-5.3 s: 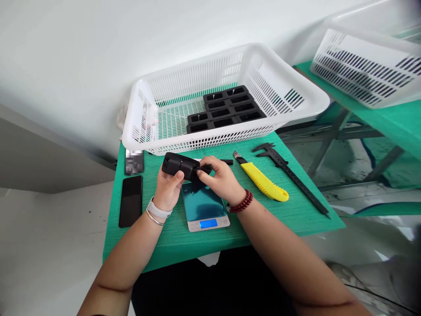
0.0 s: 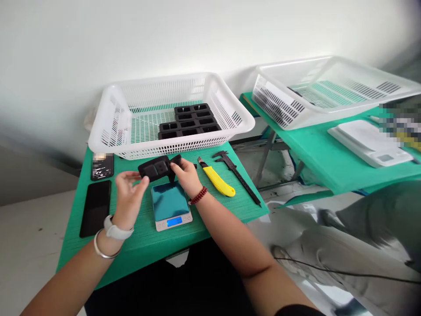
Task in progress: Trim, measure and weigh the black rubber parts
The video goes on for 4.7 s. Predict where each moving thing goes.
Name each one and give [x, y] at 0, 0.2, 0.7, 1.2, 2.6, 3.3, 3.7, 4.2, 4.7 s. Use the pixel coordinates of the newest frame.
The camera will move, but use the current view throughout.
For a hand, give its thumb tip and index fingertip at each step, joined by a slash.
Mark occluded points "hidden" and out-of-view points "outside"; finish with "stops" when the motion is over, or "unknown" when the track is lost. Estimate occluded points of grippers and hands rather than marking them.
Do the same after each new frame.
left hand: [148, 176]/[136, 172] [151, 168]/[145, 167] [149, 174]/[144, 168] [148, 173]/[144, 169] stops

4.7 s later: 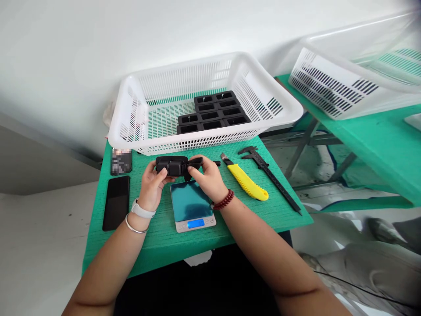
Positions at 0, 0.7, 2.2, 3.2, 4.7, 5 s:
black rubber part: [172, 166] [170, 166] [156, 167] stops
small black cloth scrap: [193, 166] [192, 166] [180, 177] stops
white marker pen with black cap: [216, 163] [216, 163] [216, 163] [192, 161] [187, 190] [187, 188]
left hand: [166, 169]/[163, 164] [166, 169]/[162, 164] [138, 158]/[154, 156] [139, 158]/[153, 157] [145, 160]/[150, 158] [146, 160]/[153, 158]
right hand: [189, 167]/[189, 166] [188, 167]/[189, 168] [179, 176]/[172, 172] [199, 164]/[192, 161] [177, 190]/[176, 192] [176, 188]/[175, 191]

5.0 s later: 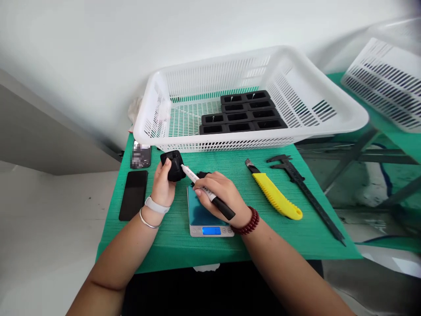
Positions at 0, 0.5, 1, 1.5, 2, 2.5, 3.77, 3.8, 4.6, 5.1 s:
black rubber part: [173, 165] [172, 164] [181, 170] [184, 171] [174, 167] [176, 167] [177, 164] stops
white marker pen with black cap: [207, 191] [216, 187] [234, 190] [237, 186] [228, 203] [216, 204] [223, 206] [224, 206] [222, 218] [227, 211]
left hand: [167, 157]/[172, 156] [164, 156]/[171, 152] [191, 175]/[185, 164] [195, 177]/[188, 164] [168, 157]/[172, 156] [168, 157]/[174, 158] [176, 165]/[175, 159] [175, 164]/[175, 159] [178, 166]/[175, 162] [177, 166]/[174, 164]
right hand: [196, 190]/[194, 193] [204, 183]/[202, 186] [229, 186]/[219, 190] [230, 180]/[219, 185] [223, 202]/[214, 195] [204, 199]/[202, 201] [210, 199]/[208, 204] [211, 199]/[209, 204] [213, 212]/[204, 200] [217, 202]/[207, 194]

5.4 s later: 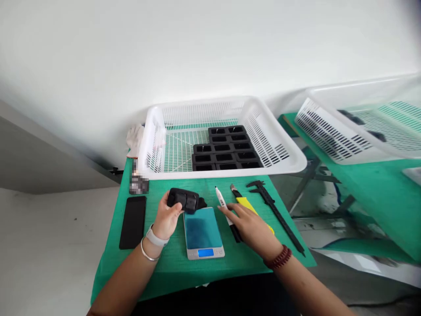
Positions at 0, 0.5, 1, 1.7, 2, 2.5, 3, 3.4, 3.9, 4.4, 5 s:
black rubber part: [184, 200] [202, 166] [204, 139] [198, 129] [200, 139] stops
small black cloth scrap: [201, 203] [201, 203] [201, 203] [201, 203] [201, 203] [201, 203] [193, 203] [176, 216] [186, 217] [184, 225] [197, 225]
left hand: [181, 202]/[177, 193] [208, 175]/[197, 166] [206, 147]/[204, 150] [190, 148]/[195, 132] [188, 148]/[186, 142] [130, 127]/[155, 117] [131, 203]/[155, 182] [139, 206]/[159, 179] [147, 200]/[167, 175] [150, 204]/[170, 179] [142, 205]/[165, 181]
right hand: [234, 216]/[220, 209] [230, 163]/[222, 149] [208, 148]/[208, 140] [204, 137]/[207, 135] [207, 144]/[204, 136] [209, 154]/[202, 149] [197, 202]/[197, 203] [184, 228]/[173, 218] [196, 229]/[183, 217] [193, 239]/[180, 229] [205, 238]/[194, 227]

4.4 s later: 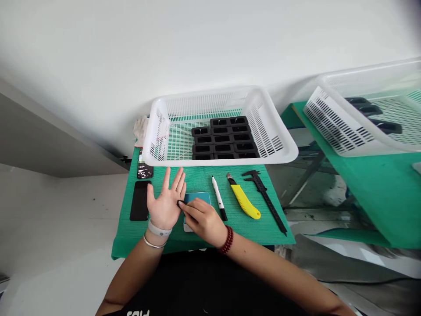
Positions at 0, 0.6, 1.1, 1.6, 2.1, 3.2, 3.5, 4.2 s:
small black cloth scrap: [181, 204] [192, 204] [197, 175] [197, 175] [197, 175] [197, 175] hidden hidden
white plastic basket: [215, 129] [215, 129] [215, 129] [211, 131] [205, 122] [202, 107] [206, 108] [213, 127]
left hand: [152, 185]/[170, 166] [146, 185]/[164, 167] [115, 171]/[138, 164] [153, 151]/[146, 139] [145, 157]/[142, 143] [142, 170]/[135, 154] [144, 178]/[133, 163] [146, 163]/[143, 162]
right hand: [186, 212]/[175, 204] [196, 213]/[186, 204] [275, 175]/[295, 164] [275, 153]/[279, 144] [269, 144]/[284, 124] [256, 145]/[300, 99] [272, 150]/[298, 128] unknown

